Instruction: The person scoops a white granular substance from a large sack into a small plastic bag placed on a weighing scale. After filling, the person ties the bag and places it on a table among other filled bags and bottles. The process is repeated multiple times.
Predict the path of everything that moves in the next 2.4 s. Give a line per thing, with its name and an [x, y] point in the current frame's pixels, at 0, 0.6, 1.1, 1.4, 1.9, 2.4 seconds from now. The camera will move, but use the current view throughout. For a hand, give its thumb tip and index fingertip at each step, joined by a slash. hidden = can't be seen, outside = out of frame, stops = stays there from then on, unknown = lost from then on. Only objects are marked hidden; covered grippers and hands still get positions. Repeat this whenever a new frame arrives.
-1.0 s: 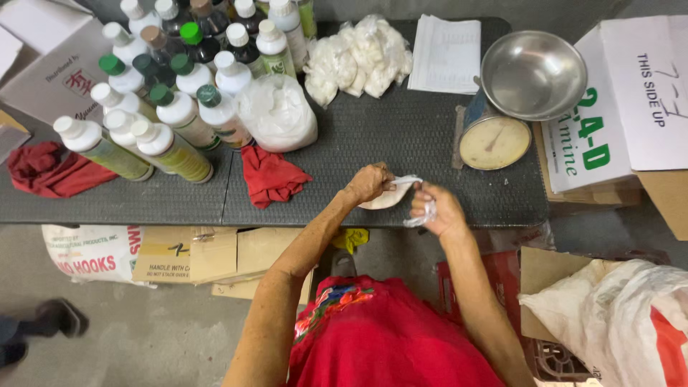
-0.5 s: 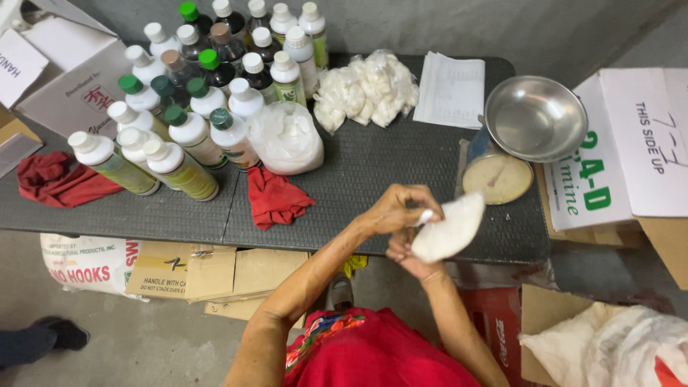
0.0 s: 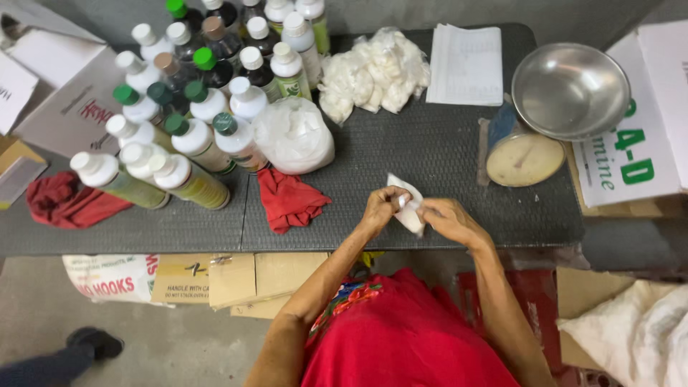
right hand: [424, 209]/[424, 215] [462, 177]/[461, 177] [451, 163]/[452, 159] [415, 209]/[416, 198] [407, 202]/[410, 199] [410, 200]/[411, 196]

